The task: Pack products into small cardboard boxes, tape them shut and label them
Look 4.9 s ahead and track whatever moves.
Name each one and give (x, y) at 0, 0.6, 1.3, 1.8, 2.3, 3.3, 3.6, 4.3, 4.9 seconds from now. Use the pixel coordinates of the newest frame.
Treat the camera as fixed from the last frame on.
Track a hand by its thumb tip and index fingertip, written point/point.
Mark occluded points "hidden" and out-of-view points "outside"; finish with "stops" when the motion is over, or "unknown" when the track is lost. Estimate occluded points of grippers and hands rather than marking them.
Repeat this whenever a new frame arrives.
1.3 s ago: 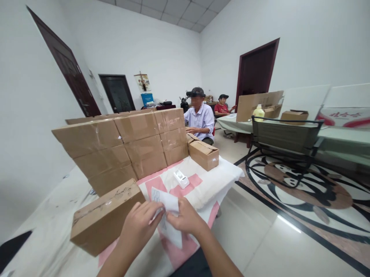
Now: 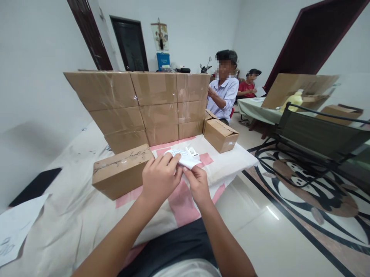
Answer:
white label sheet: (183, 160) (179, 162) (174, 169) (178, 179) (179, 166) (175, 177) (176, 159) (169, 158) (169, 158)
small taped cardboard box: (121, 172) (121, 172) (121, 172) (121, 172) (121, 172) (121, 172) (121, 172) (121, 172) (135, 170)
left hand: (177, 163)/(179, 156) (173, 168)/(177, 160) (173, 169)/(167, 152) (179, 176)/(174, 155) (173, 175)/(174, 159) (162, 171)/(161, 174) (154, 171)/(149, 176) (164, 188)/(159, 189) (138, 168)/(128, 149)
right hand: (183, 167)/(177, 166) (180, 170)/(175, 174) (178, 170)/(172, 168) (178, 164)/(181, 158) (172, 169)/(177, 161) (179, 167)/(181, 159) (181, 151)/(181, 143) (160, 192)/(159, 190) (167, 173)/(170, 172)

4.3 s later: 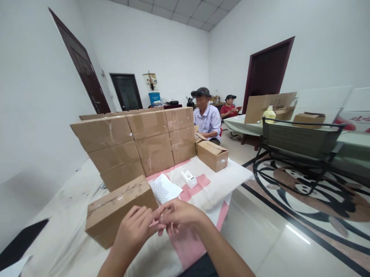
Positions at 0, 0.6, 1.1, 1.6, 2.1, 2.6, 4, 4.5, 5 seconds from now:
small taped cardboard box: (119, 211) (132, 204) (129, 208) (131, 207) (130, 208) (130, 207) (123, 211) (172, 188) (238, 172)
left hand: (161, 218)/(156, 220) (135, 202)/(124, 183) (123, 219)/(122, 189) (124, 219)/(121, 188) (125, 218)/(121, 187) (125, 218)/(122, 188) (123, 217)/(123, 190) (117, 218)/(110, 191) (136, 226)/(132, 207)
right hand: (157, 223)/(156, 222) (164, 201)/(167, 200) (152, 200)/(154, 197) (147, 200)/(152, 199) (150, 205)/(156, 200) (145, 199)/(154, 196) (141, 225)/(147, 180) (191, 210)/(211, 174) (240, 182)/(267, 173)

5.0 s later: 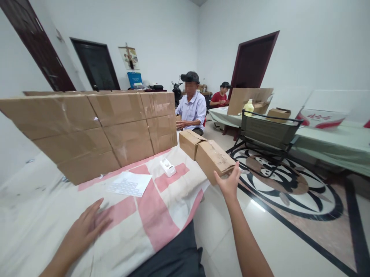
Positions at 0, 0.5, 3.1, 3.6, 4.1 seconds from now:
small taped cardboard box: (214, 161) (202, 154) (194, 146) stops
small cardboard box with torn flaps: hidden hidden outside (12, 181) (66, 245)
right hand: (215, 170)/(239, 161) (201, 161)/(219, 150) outside unknown

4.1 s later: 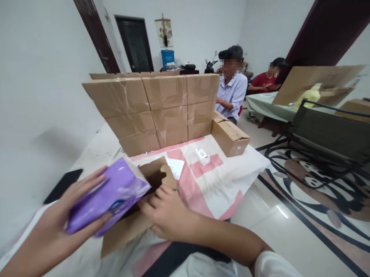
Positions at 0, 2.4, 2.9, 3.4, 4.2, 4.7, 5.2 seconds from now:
white label sheet: (175, 167) (175, 167) (175, 167) (175, 167) (168, 167) (175, 156) (178, 153)
small cardboard box with torn flaps: (139, 208) (156, 201) (158, 198) (153, 201) (126, 207) (137, 210) (146, 210)
right hand: (147, 224)/(140, 203) (171, 197)/(174, 182) (174, 187)/(176, 182) (174, 185)/(173, 174) (178, 172)/(181, 163) (177, 160)/(180, 154) (175, 153)/(176, 149)

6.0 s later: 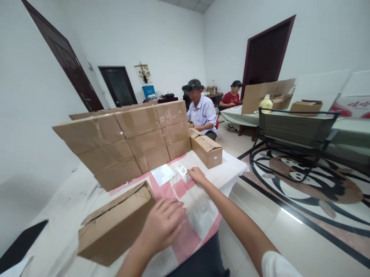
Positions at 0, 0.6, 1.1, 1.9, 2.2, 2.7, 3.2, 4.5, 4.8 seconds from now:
strip of clear tape: hidden hidden hidden hidden hidden hidden hidden (189, 179) (171, 186)
left hand: (180, 221)/(186, 212) (192, 180)/(187, 167) (190, 177)/(182, 164) (190, 178)/(181, 163) (190, 178)/(181, 163) (190, 177)/(181, 163) (188, 177)/(181, 164) (185, 178)/(181, 161) (171, 188)/(170, 176)

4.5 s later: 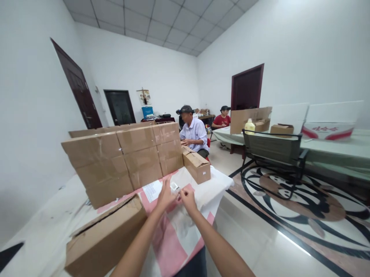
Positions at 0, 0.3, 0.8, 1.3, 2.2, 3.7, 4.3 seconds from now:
white label sheet: (153, 190) (153, 190) (153, 190) (153, 190) (153, 190) (151, 189) (153, 198)
small cardboard box with torn flaps: (107, 235) (107, 235) (107, 235) (104, 240) (108, 238) (97, 227) (97, 227)
strip of clear tape: (179, 192) (161, 197) (143, 214) (111, 204) (117, 213) hidden hidden
left hand: (175, 191)/(172, 175) (161, 198)/(161, 187) (141, 217)/(146, 220) (88, 214)/(94, 216) (109, 223)/(113, 216) (100, 233)/(102, 214) (161, 207)/(159, 200)
right hand: (180, 191)/(181, 199) (166, 201)/(169, 214) (139, 219)/(146, 224) (124, 226)/(123, 206) (129, 217)/(124, 214) (155, 193)/(154, 189) (164, 202)/(171, 190)

